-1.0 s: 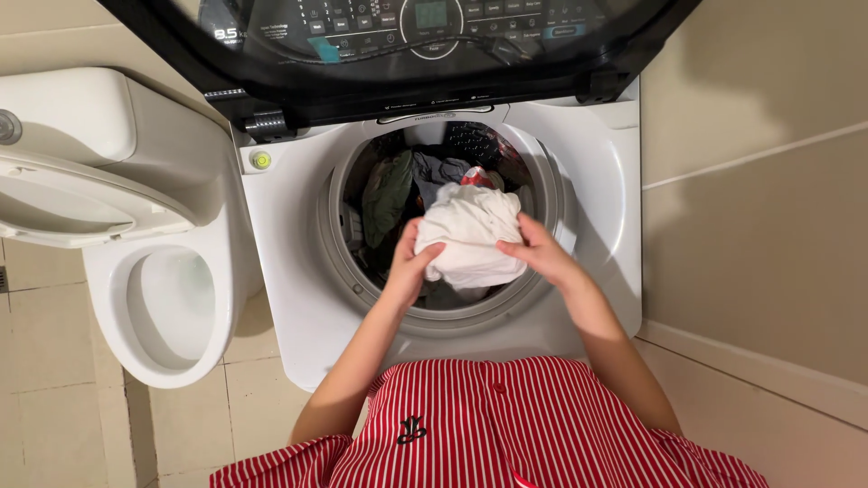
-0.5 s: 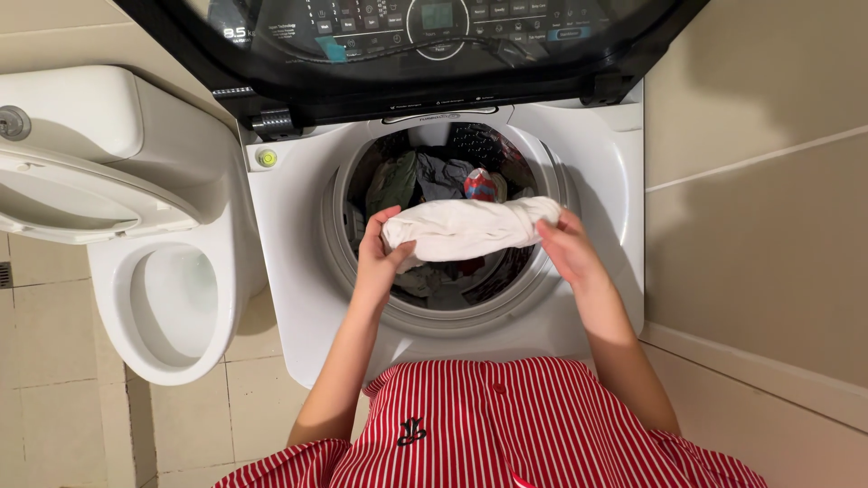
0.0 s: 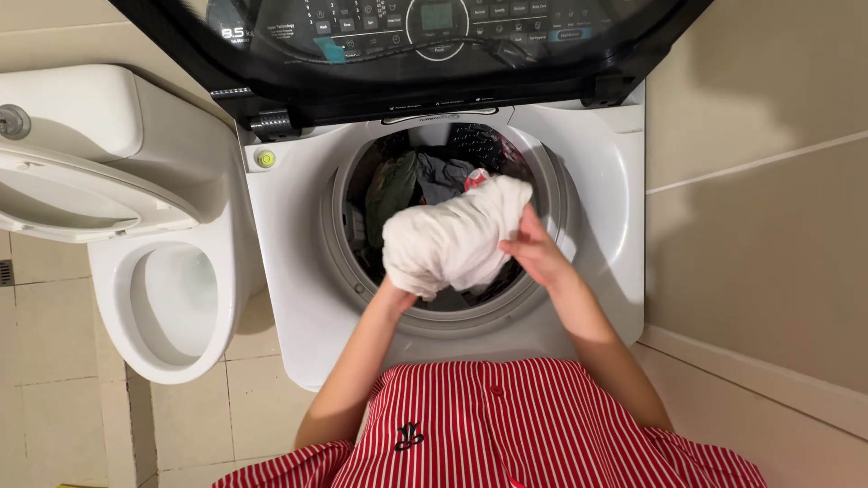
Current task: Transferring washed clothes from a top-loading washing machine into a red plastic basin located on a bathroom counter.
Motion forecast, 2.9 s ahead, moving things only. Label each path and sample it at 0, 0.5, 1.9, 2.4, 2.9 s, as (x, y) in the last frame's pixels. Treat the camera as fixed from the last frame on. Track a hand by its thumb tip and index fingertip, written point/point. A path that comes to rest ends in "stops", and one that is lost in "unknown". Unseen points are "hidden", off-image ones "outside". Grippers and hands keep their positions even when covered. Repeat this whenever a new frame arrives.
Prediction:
white cloth garment: (456, 237) (472, 219) (456, 234) (456, 240) (455, 241)
left hand: (414, 241)/(433, 235) (360, 223)/(384, 210) (381, 239)/(377, 230) (461, 249)/(443, 212) (456, 265)/(446, 247)
right hand: (500, 248)/(502, 189) (550, 227)/(562, 179) (535, 214)/(539, 205) (471, 253)/(471, 224) (456, 280)/(452, 231)

